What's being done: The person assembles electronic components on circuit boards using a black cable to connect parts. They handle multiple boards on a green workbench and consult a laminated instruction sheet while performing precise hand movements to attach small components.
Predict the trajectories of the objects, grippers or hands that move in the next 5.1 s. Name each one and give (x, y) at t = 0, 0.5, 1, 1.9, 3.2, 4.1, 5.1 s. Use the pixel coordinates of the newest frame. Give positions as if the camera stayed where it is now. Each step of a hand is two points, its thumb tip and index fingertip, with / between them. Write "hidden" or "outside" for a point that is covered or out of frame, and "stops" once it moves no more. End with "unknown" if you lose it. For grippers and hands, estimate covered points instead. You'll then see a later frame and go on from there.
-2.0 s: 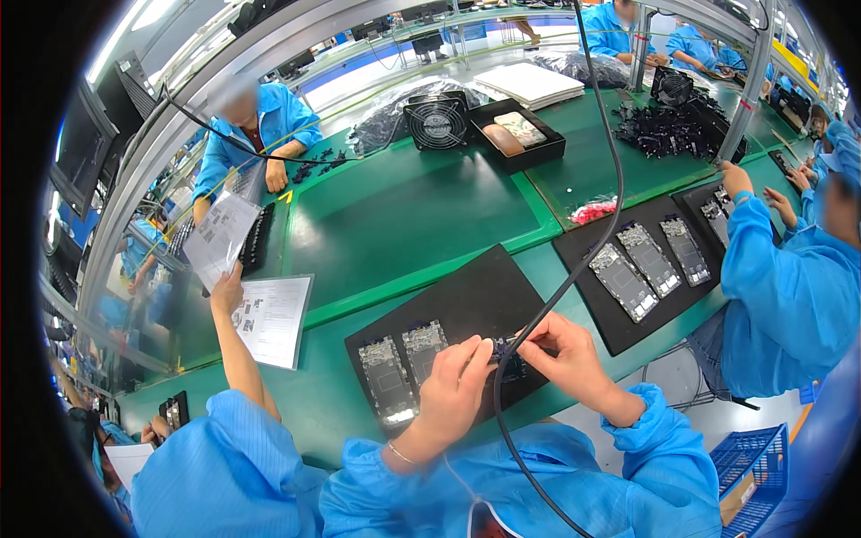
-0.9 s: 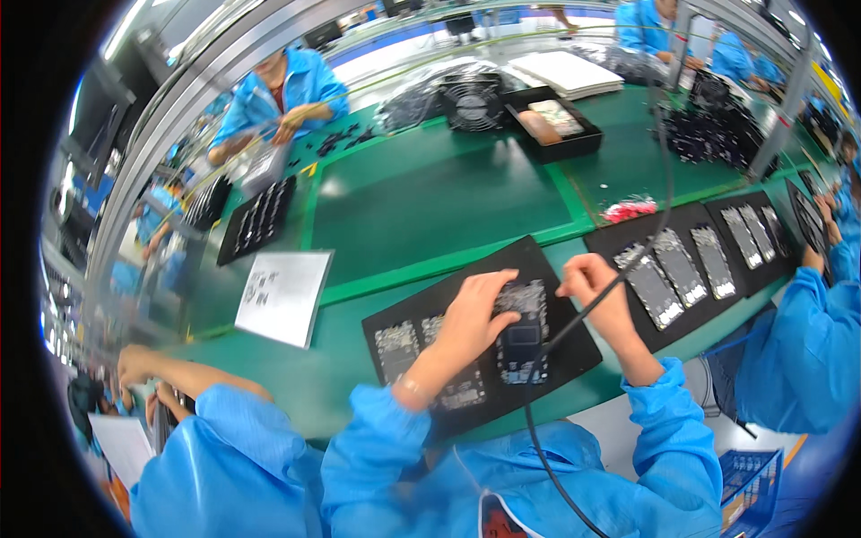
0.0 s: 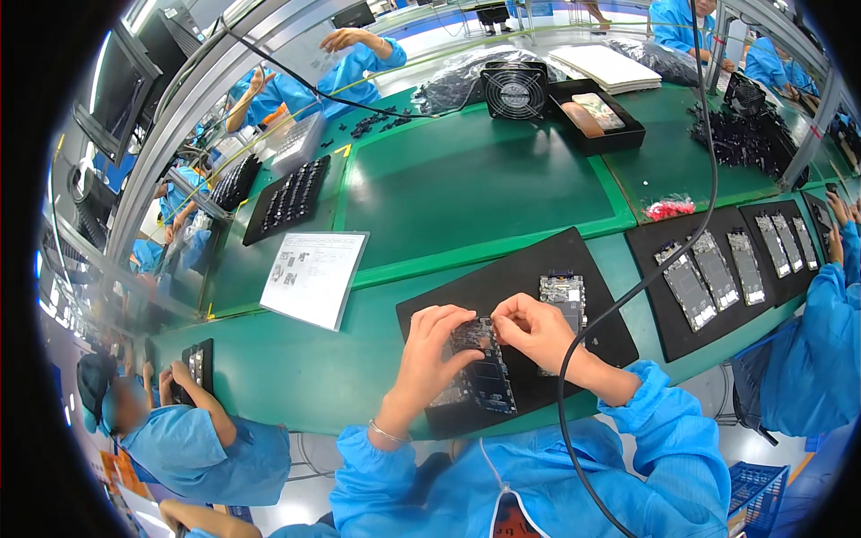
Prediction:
phone circuit board: (447, 389) (447, 389) (434, 369) (446, 357) (455, 356) stops
laminated instruction sheet: (313, 277) (313, 277) (313, 277) (313, 277) (301, 376) (303, 369) (304, 315)
left hand: (476, 356)/(470, 317) (493, 343)/(488, 301) (438, 358)/(426, 318) (448, 342)/(437, 306) (382, 443)/(351, 419) (285, 487)/(251, 459) (286, 439)/(256, 420)
right hand: (500, 321)/(498, 320) (521, 288)/(520, 288) (471, 324)/(473, 325) (531, 264)/(531, 264) (516, 425)/(490, 386) (453, 341)/(432, 312) (425, 274)/(412, 253)

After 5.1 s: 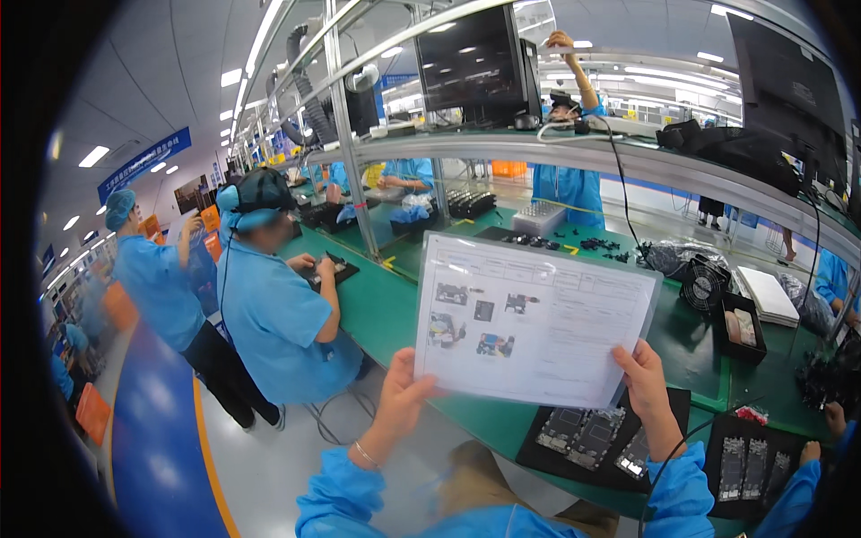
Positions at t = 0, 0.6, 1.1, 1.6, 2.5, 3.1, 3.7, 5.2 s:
laminated instruction sheet: (535, 320) (516, 318) (490, 319) (482, 321) (467, 346) (438, 360) (433, 345) (498, 220)
left hand: (431, 376)/(418, 348) (423, 373)/(411, 348) (402, 375)/(392, 352) (398, 378)/(386, 355) (410, 409)/(403, 388) (392, 413)/(390, 398) (380, 405)/(377, 392) (432, 291)/(425, 273)
right hand: (616, 349)/(612, 336) (598, 338)/(595, 330) (575, 332)/(571, 322) (564, 332)/(559, 323) (567, 343)/(565, 333) (518, 350)/(514, 344) (528, 330)/(517, 327) (607, 268)/(608, 240)

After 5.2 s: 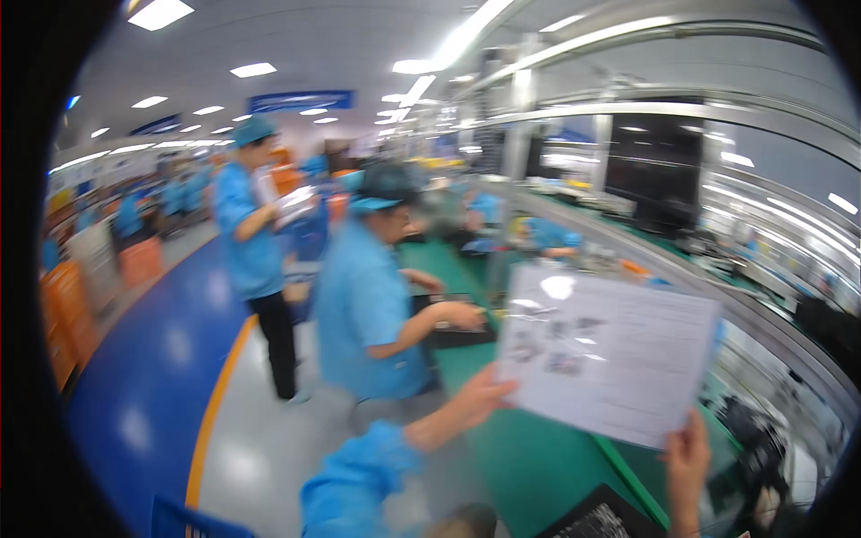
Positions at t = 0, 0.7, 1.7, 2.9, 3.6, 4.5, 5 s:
laminated instruction sheet: (605, 354) (669, 278) (744, 150) (751, 122) (744, 127) stops
left hand: (515, 384)/(517, 362) (583, 307)/(583, 290) (663, 177)/(641, 142) (682, 141)/(660, 116) (679, 144)/(663, 122) (670, 156)/(671, 138) (672, 155)/(670, 142)
right hand: (671, 436)/(687, 409) (749, 361)/(754, 350) (821, 230)/(828, 212) (827, 184)/(831, 170) (817, 177)/(822, 176) (815, 200)/(817, 196) (815, 198)/(819, 197)

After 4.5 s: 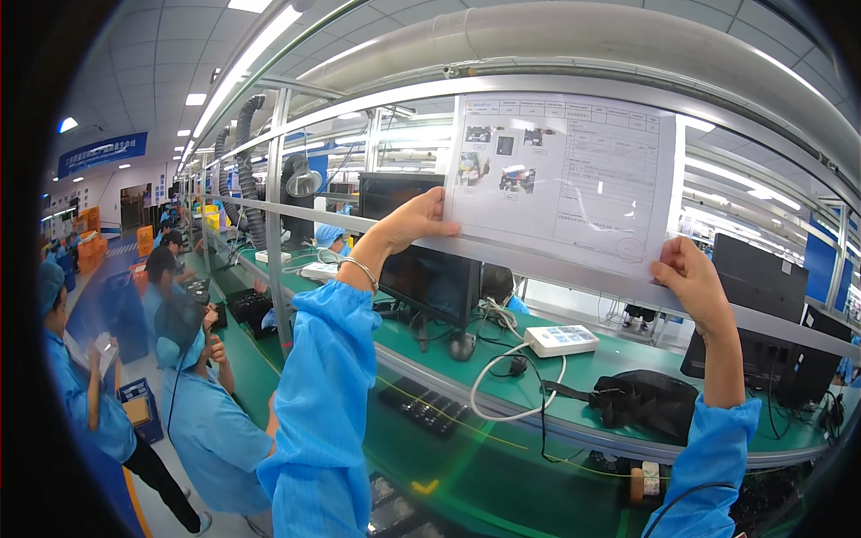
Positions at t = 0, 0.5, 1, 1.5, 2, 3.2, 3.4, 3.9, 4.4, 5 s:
laminated instruction sheet: (562, 186) (562, 182) (556, 182) (551, 182) (512, 180) hidden hidden hidden hidden hidden
left hand: (460, 231)/(462, 199) (462, 227)/(461, 203) (456, 223)/(455, 202) (453, 224)/(450, 206) (414, 221)/(410, 187) (408, 498)/(417, 484) outside outside outside outside
right hand: (654, 269)/(658, 259) (654, 261)/(659, 257) (651, 263)/(657, 256) (645, 270)/(649, 266) (660, 252)/(663, 235) outside outside outside outside outside

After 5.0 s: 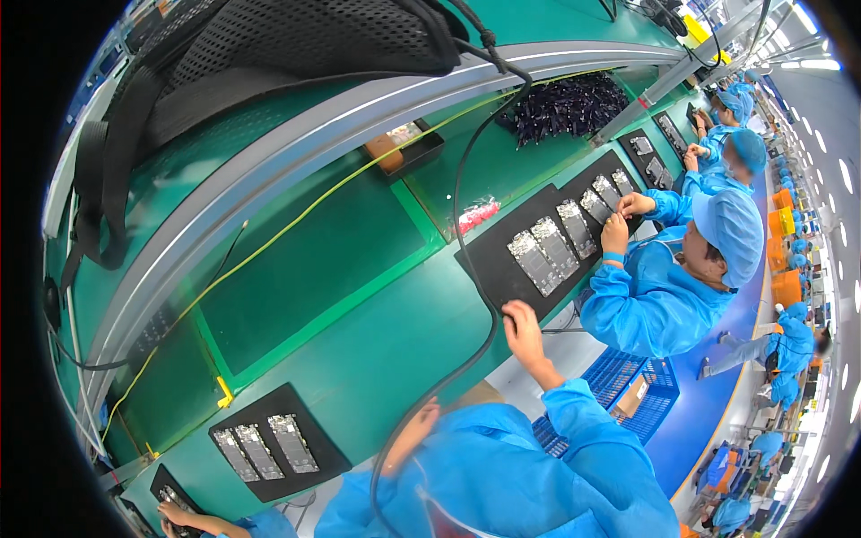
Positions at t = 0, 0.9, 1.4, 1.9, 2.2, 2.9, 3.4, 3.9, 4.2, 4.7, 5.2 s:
black foam tray: (527, 256) (523, 261) (545, 264) stops
black foam tray: (278, 443) (278, 443) (288, 436) (267, 422) (303, 397) (308, 376) (306, 390) (315, 409) stops
phone circuit board: (235, 455) (235, 455) (234, 454) (226, 455) (266, 446) (277, 444) stops
left hand: (437, 413)/(434, 399) (401, 435)/(395, 424) (237, 476)/(232, 473) (228, 457)/(221, 454) (256, 460)/(254, 447) (321, 385)/(322, 372) (338, 384)/(337, 374) (339, 412)/(342, 404) stops
right hand: (512, 316)/(513, 307) (556, 262)/(557, 256) (404, 378)/(389, 366) (324, 423)/(305, 408) (352, 368)/(341, 347) (362, 357)/(350, 328) (397, 378)/(368, 356) (417, 440)/(401, 441) (360, 428)/(353, 418) (354, 419)/(350, 412) (356, 421)/(349, 409)

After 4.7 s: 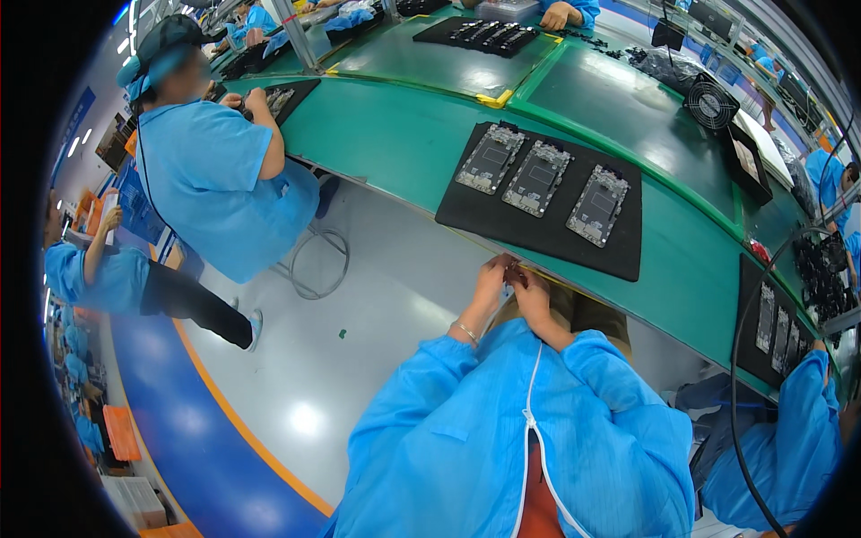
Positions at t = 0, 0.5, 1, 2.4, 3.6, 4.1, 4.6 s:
phone circuit board: (490, 159) (490, 159) (490, 159) (563, 188) (571, 192) (550, 191) (556, 205)
left hand: (508, 256)/(517, 261) (505, 258)/(514, 263) (464, 200)/(469, 190) (571, 178)/(575, 142) (577, 192)/(586, 168) (575, 172)/(574, 151) (587, 177)/(584, 182)
right hand: (508, 276)/(511, 270) (507, 279)/(513, 267) (612, 201)/(629, 180) (592, 171)/(584, 167) (594, 184)/(593, 184) (594, 166)/(581, 165) (581, 122)/(575, 123)

